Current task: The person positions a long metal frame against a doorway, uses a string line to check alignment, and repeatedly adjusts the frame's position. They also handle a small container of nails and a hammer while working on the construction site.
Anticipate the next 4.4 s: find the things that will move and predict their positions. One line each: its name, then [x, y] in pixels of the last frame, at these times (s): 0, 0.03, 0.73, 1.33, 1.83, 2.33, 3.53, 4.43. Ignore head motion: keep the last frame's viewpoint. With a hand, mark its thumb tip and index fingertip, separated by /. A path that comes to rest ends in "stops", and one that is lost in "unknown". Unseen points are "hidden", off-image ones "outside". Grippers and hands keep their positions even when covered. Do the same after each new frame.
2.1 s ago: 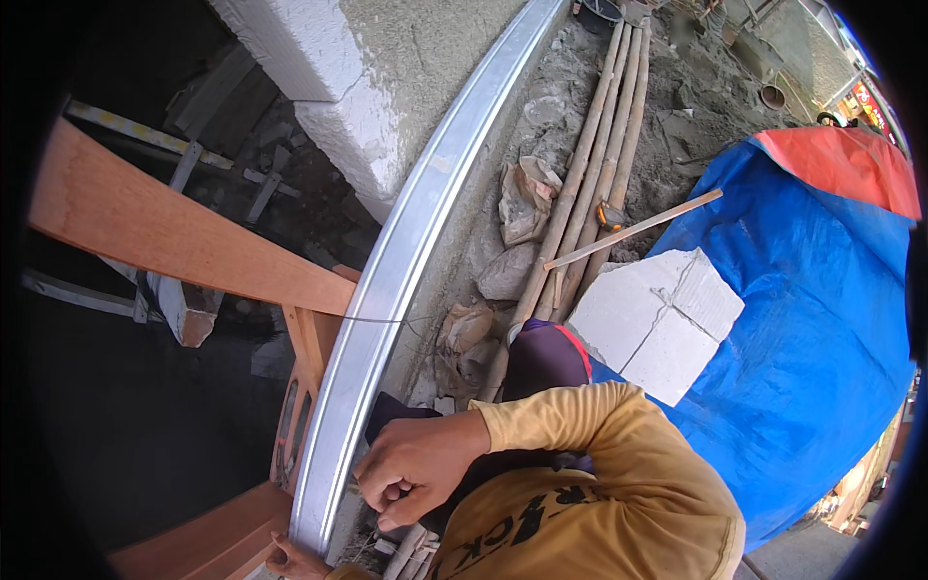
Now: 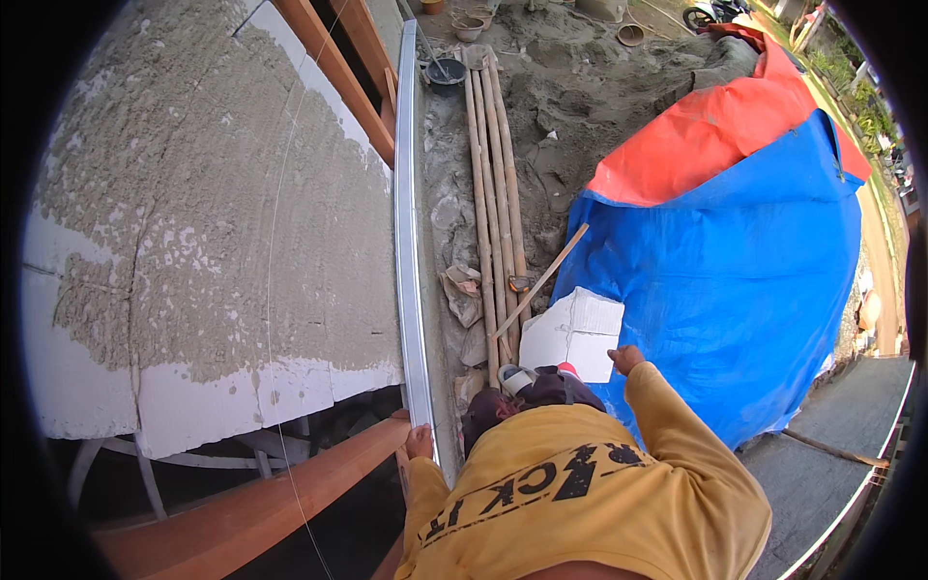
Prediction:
left hand: [427, 420]/[425, 423] [427, 421]/[425, 424] [429, 302]/[424, 310] [405, 194]/[399, 204] [409, 222]/[412, 236] [404, 204]/[407, 212] [419, 149]/[423, 161] [470, 56]/[471, 63]
right hand: [609, 355]/[610, 358] [612, 353]/[614, 357] [608, 278]/[608, 289] [556, 155]/[556, 167] [566, 140]/[571, 151] [509, 95]/[516, 105] [496, 53]/[505, 62] [495, 27]/[501, 32]

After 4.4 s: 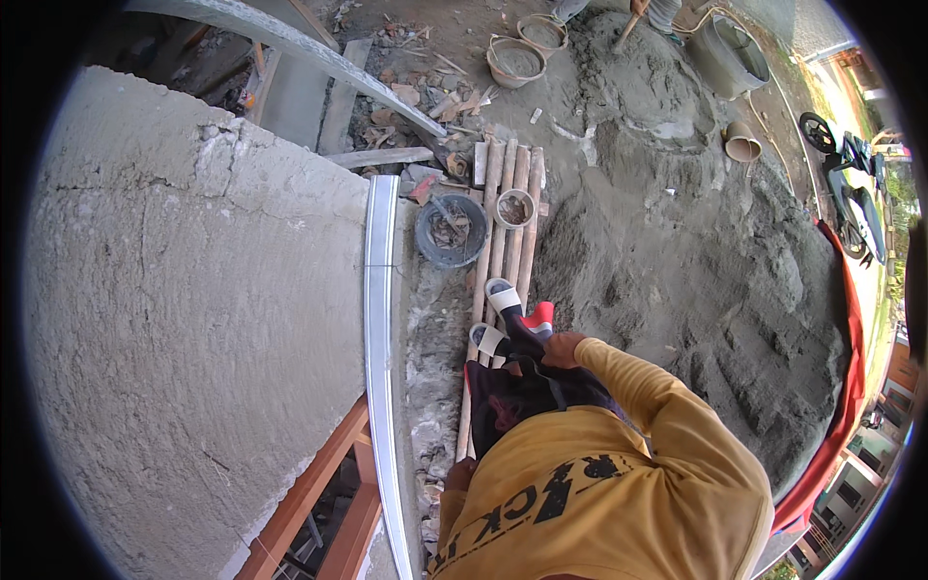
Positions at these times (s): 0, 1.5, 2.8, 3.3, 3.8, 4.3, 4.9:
small grey stone tied with white string: hidden hidden [455, 243] [456, 239] [451, 253] [431, 274] [440, 275]
left hand: [477, 463]/[475, 468] [430, 349]/[423, 350] [433, 378]/[419, 383] [439, 333]/[433, 332] [440, 250]/[445, 251] [422, 266]/[431, 270] [430, 266]/[436, 268]
right hand: [544, 365]/[551, 357] [523, 203]/[526, 207] [457, 247]/[457, 246] [457, 246]/[457, 236] [460, 252]/[456, 239] [525, 200]/[526, 199] [512, 212]/[513, 212]

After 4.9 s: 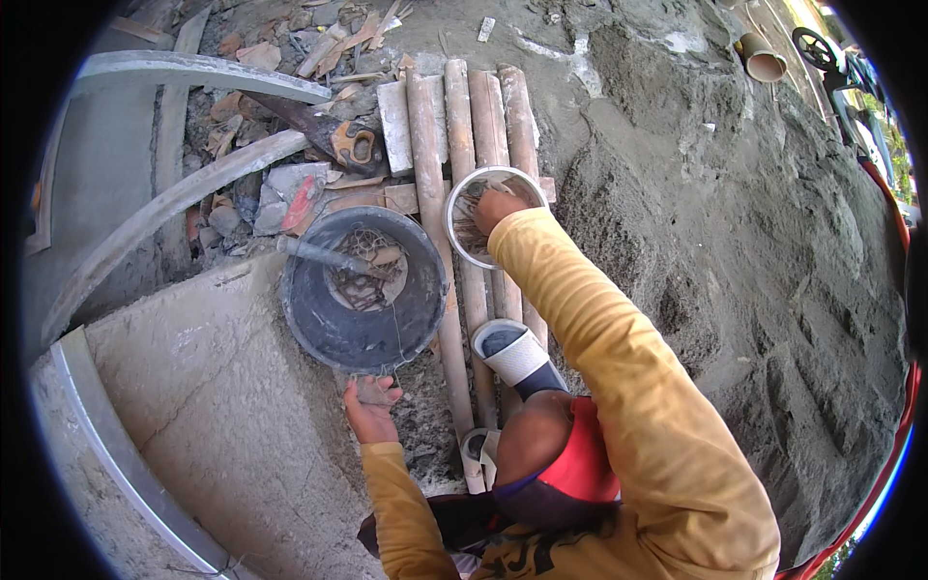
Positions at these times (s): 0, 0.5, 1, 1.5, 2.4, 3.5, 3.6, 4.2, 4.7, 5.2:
small grey stone tied with white string: [373, 391] [375, 389] [383, 391] [386, 393] [371, 402] [474, 496] outside hidden hidden hidden
left hand: [345, 384]/[361, 376] [349, 381]/[365, 372] [356, 383]/[369, 372] [359, 386]/[371, 375] [347, 407]/[352, 385] [494, 492]/[471, 470] outside/[520, 559] unknown
right hand: [487, 212]/[489, 209] [521, 191]/[517, 188] [512, 188]/[513, 183] [496, 187]/[499, 187] [502, 188]/[505, 187] [502, 351]/[488, 348] [491, 487]/[482, 475] unknown

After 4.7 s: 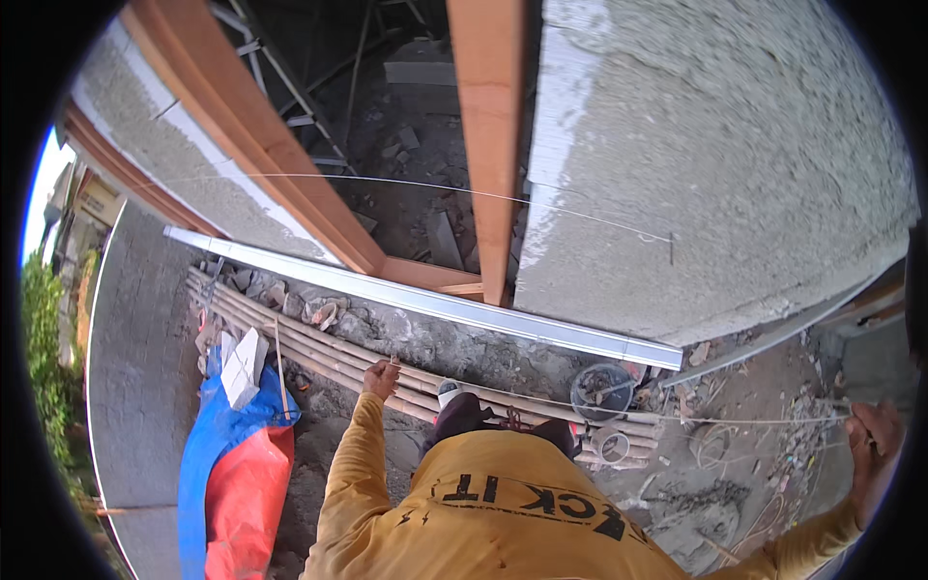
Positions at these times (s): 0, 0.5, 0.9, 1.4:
small grey stone tied with white string: [389, 367] [257, 431] [250, 446] [170, 389]
left hand: [392, 363]/[394, 372] [269, 430]/[293, 429] [299, 454]/[319, 452] [253, 398]/[263, 404]
right hand: [846, 430]/[855, 417] [459, 346]/[470, 351] [226, 203]/[231, 213] [82, 178]/[82, 184]

